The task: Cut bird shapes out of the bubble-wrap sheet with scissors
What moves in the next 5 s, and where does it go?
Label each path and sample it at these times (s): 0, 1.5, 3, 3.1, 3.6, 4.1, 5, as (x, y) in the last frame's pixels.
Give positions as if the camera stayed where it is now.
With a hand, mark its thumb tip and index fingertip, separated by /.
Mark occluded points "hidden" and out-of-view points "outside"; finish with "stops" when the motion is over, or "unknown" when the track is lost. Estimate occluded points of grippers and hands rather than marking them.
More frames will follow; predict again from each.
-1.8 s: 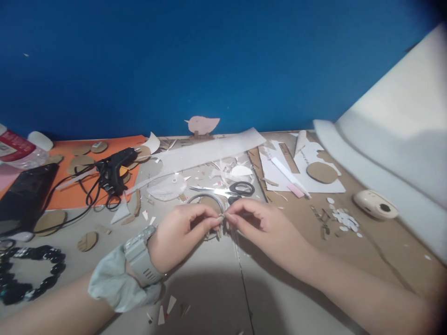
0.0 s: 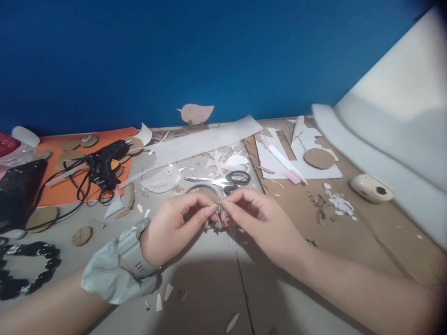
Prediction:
left hand: (214, 208)/(215, 218) (211, 208)/(216, 217) (211, 207)/(212, 217) (211, 209)/(213, 216) (212, 212)/(214, 220) (211, 221)/(211, 229) (213, 221)/(214, 230)
right hand: (225, 202)/(226, 210) (224, 202)/(220, 202) (230, 197)/(224, 205) (226, 202)/(225, 212) (229, 207)/(223, 206) (224, 216)/(224, 226) (227, 218)/(232, 229)

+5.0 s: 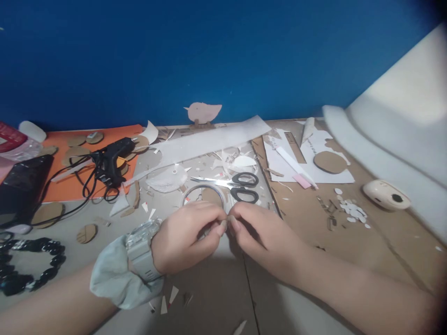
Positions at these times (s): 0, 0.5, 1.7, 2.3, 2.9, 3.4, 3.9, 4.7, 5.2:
tiny cardboard piece: (228, 219) hidden hidden (228, 210) (227, 216) (226, 213) (224, 203) (218, 196) (225, 205)
left hand: (221, 225)/(222, 235) (219, 224)/(220, 234) (225, 222)/(226, 231) (223, 219)/(227, 229) (221, 217)/(218, 236) (219, 210)/(215, 228) (217, 206)/(218, 216) (211, 196)/(211, 209) (215, 206)/(218, 221)
right hand: (236, 222)/(241, 234) (235, 222)/(240, 233) (237, 221)/(243, 230) (240, 211)/(232, 208) (237, 217)/(233, 213) (236, 215)/(234, 209) (240, 208)/(228, 203) (240, 199)/(221, 193) (236, 203)/(233, 202)

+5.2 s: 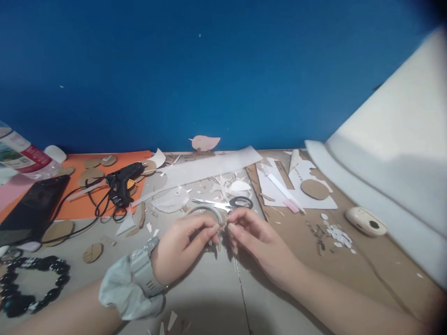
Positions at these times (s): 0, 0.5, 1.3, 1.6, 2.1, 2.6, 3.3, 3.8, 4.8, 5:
left hand: (215, 227)/(217, 241) (216, 230)/(218, 245) (216, 233)/(218, 246) (217, 232)/(219, 247) (216, 229)/(218, 244) (215, 230)/(218, 245) (215, 232)/(217, 241) (215, 242)/(221, 240) (215, 233)/(214, 246) (216, 235)/(214, 248)
right hand: (232, 225)/(230, 224) (229, 226)/(231, 229) (227, 227)/(229, 228) (225, 230)/(226, 227) (228, 228)/(230, 226) (228, 228)/(229, 226) (232, 224)/(230, 228) (229, 227)/(235, 242) (232, 233)/(233, 247) (233, 233)/(235, 248)

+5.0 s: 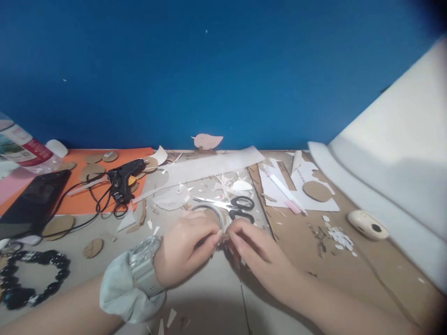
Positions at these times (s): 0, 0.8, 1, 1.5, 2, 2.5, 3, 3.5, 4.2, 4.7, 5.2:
tiny cardboard piece: (224, 234) (224, 228) (224, 229) (225, 229) (227, 227) (221, 233) (223, 229) (223, 222) hidden hidden hidden
left hand: (218, 234)/(215, 247) (218, 226)/(219, 241) (220, 228)/(222, 242) (221, 230)/(225, 247) (222, 231)/(227, 233) (199, 207)/(204, 200) (194, 199)/(197, 194) (196, 200)/(198, 195) (189, 190)/(191, 183) (161, 208)/(165, 199) (172, 202)/(164, 198)
right hand: (234, 233)/(237, 248) (229, 232)/(229, 233) (229, 230)/(230, 233) (229, 231)/(228, 229) (232, 226)/(232, 232) (228, 231)/(229, 240) (231, 227)/(231, 232) (231, 222)/(234, 229) (237, 221)/(235, 226) (254, 214)/(247, 209) (257, 213)/(252, 210)

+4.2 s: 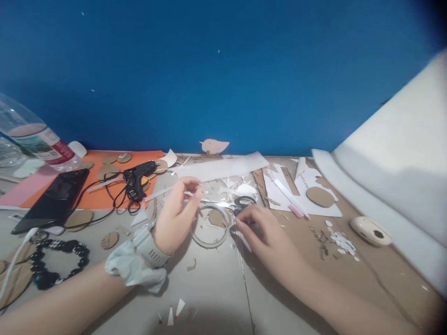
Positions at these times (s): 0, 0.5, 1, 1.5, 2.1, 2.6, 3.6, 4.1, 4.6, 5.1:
translucent white bubble-wrap bird cutout: (180, 197) (179, 197) (179, 192) (192, 178) (192, 177) (193, 179) (193, 179) (193, 180) (193, 182) (191, 184)
left hand: (199, 190)/(200, 184) (171, 206)/(175, 199) (181, 201)/(174, 197) (199, 188)/(195, 198) (196, 185)/(193, 198) (197, 185)/(194, 198) (198, 187)/(197, 194) (197, 188)/(193, 199) (200, 191)/(198, 202) (200, 191)/(197, 210)
right hand: (242, 221)/(240, 226) (258, 215)/(251, 211) (261, 214)/(256, 212) (251, 212)/(247, 201) (250, 213)/(250, 204) (249, 212)/(249, 205) (249, 212)/(249, 205) (250, 214)/(249, 206) stops

